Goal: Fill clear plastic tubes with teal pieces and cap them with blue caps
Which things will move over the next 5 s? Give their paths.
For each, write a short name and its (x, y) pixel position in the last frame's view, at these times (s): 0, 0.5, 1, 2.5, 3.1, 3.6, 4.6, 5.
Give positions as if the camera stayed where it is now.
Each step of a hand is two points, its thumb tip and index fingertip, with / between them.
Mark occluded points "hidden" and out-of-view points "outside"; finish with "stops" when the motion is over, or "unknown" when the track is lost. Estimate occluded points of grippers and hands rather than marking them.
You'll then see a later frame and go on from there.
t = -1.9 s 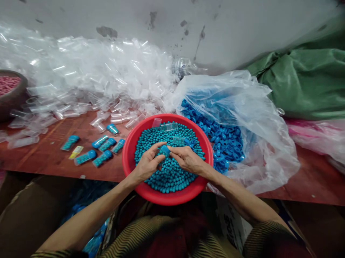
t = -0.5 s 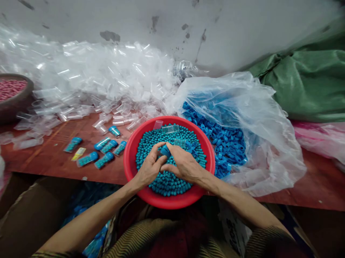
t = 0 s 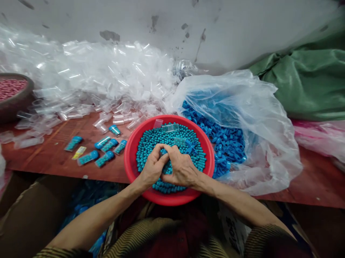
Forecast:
clear tube of teal pieces: (163, 154) (139, 149) hidden hidden hidden hidden hidden hidden
blue cap: (164, 151) (139, 145) hidden hidden hidden hidden hidden hidden
filled tube with blue cap: (109, 145) (109, 145) hidden (109, 154) hidden hidden hidden hidden
filled tube with blue cap: (120, 147) (120, 147) (120, 147) (120, 147) (116, 154) hidden hidden hidden
filled tube with blue cap: (115, 130) (115, 130) (115, 130) (115, 130) (115, 130) (115, 130) (83, 182) hidden
left hand: (170, 154)/(170, 152) (142, 147)/(142, 142) (123, 145)/(118, 135) (112, 152)/(107, 144) (125, 155)/(126, 146) (82, 175)/(86, 171) (84, 165)/(83, 149) (161, 141)/(163, 135)
right hand: (162, 172)/(161, 147) (166, 165)/(168, 138) (168, 165)/(163, 157) (172, 167)/(170, 160) (175, 169)/(175, 162) (172, 168)/(170, 163) (177, 149)/(177, 145) (172, 145)/(172, 144)

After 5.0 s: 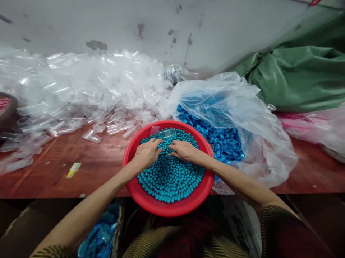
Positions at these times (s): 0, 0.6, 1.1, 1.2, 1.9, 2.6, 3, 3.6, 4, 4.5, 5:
clear plastic tube: hidden hidden (158, 141) (160, 141) (154, 140) (170, 164) (171, 157) (170, 160) (172, 160) (169, 162) (168, 162)
blue cap: hidden hidden hidden hidden hidden hidden hidden (181, 149) (176, 152) (172, 157) (169, 156)
left hand: (160, 148)/(161, 141) (166, 131)/(166, 136) (158, 127)/(160, 132) (162, 128)/(163, 133) (163, 143)/(160, 143) (180, 166)/(176, 163) (178, 158)/(176, 155) (175, 161)/(173, 157) (176, 160)/(174, 157) (177, 161)/(173, 150) (174, 158)/(172, 154)
right hand: (171, 150)/(171, 149) (158, 148)/(157, 141) (157, 150)/(157, 142) (158, 152)/(157, 146) (172, 140)/(170, 137) (187, 149)/(185, 147) (188, 159)/(187, 159) (184, 159)/(184, 157) (179, 156)/(174, 152) (178, 160)/(170, 159) (178, 163)/(171, 157)

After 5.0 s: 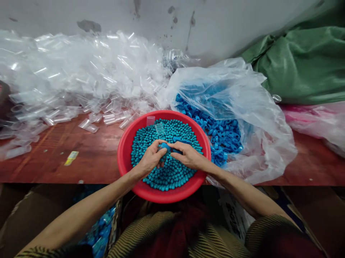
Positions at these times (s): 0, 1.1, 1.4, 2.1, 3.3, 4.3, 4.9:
clear plastic tube: (163, 152) (162, 156) (112, 148) (103, 160) stops
blue cap: (164, 146) (162, 151) (115, 145) (103, 154) stops
clear plastic tube: hidden hidden (163, 144) (166, 147) (166, 146) (161, 150) (164, 152)
blue cap: hidden hidden hidden hidden (178, 141) (167, 142) (166, 146)
left hand: (169, 148)/(168, 144) (166, 154)/(167, 151) (118, 147)/(116, 140) (166, 147)/(166, 148) (171, 144)/(168, 144) (169, 149)/(166, 148) (170, 149)/(168, 145)
right hand: (172, 153)/(166, 148) (155, 174)/(156, 144) (175, 150)/(171, 142) (178, 139)/(176, 138) (180, 137)/(181, 138) (170, 145)/(164, 140) (170, 150)/(165, 153)

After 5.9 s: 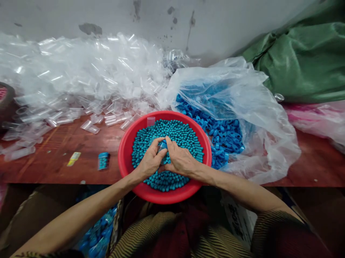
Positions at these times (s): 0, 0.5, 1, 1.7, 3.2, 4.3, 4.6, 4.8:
clear plastic tube: (162, 150) (163, 151) (105, 150) (119, 142) stops
blue cap: (163, 145) (164, 146) (108, 146) (119, 139) stops
handful of blue caps: hidden hidden hidden hidden (215, 115) (176, 142) (181, 142) (181, 142)
left hand: (168, 149)/(167, 140) (169, 147)/(168, 145) (111, 146)/(111, 141) (182, 139)/(187, 137) (209, 110)/(206, 111) (163, 135)/(163, 130) (153, 146)/(158, 139) (156, 146)/(157, 140)
right hand: (158, 169)/(163, 140) (159, 164)/(162, 144) (173, 151)/(171, 143) (213, 121)/(216, 118) (213, 112)/(209, 113) (180, 134)/(178, 136) (166, 156)/(165, 158) (170, 155)/(170, 155)

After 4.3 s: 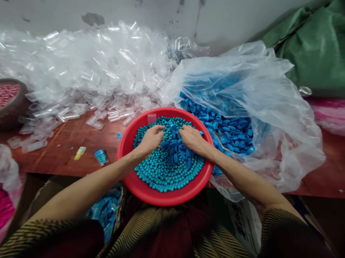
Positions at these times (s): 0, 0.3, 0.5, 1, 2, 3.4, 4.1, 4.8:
clear plastic tube: hidden hidden hidden (153, 151) (159, 152) (146, 147) (147, 150) (153, 147)
blue cap: hidden hidden hidden hidden hidden hidden (160, 148) (157, 142)
left hand: (162, 134)/(164, 128) (153, 144)/(158, 137) (157, 144)/(158, 138) (151, 152)/(155, 145) (163, 155)/(161, 154) (154, 145)/(151, 142) (151, 148)/(149, 146) (157, 148)/(156, 136)
right hand: (182, 133)/(180, 135) (166, 155)/(165, 157) (171, 154)/(170, 154) (171, 154)/(170, 151) (177, 141)/(173, 140) (161, 155)/(161, 153) (162, 152)/(162, 153) (161, 144)/(156, 143)

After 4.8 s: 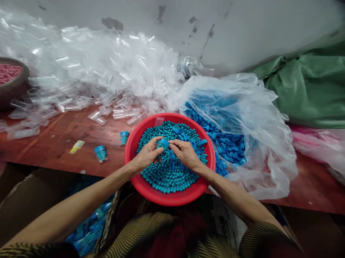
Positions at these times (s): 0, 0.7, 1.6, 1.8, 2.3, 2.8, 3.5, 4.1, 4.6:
clear plastic tube: (161, 148) (159, 148) (163, 150) (158, 147) (136, 144) (114, 141) stops
blue cap: (164, 143) (161, 143) (163, 146) (159, 143) (137, 140) (115, 137) stops
clear plastic tube: (159, 121) (159, 121) (159, 121) (159, 121) (159, 121) (161, 128) (166, 146) (165, 143) (169, 149)
blue cap: hidden hidden hidden hidden hidden hidden hidden (176, 152) (177, 143)
left hand: (167, 149)/(164, 138) (166, 147)/(163, 140) (169, 149)/(170, 145) (163, 146)/(162, 141) (127, 132)/(132, 122) (160, 133)/(163, 134) (173, 147)/(171, 144) (172, 143)/(169, 138) (176, 151)/(175, 145)
right hand: (170, 145)/(164, 144) (169, 149)/(164, 144) (158, 164)/(162, 138) (159, 160)/(161, 135) (174, 152)/(171, 151) (175, 161)/(173, 160) (175, 162)/(173, 160) (176, 157)/(174, 154) (177, 145)/(175, 143)

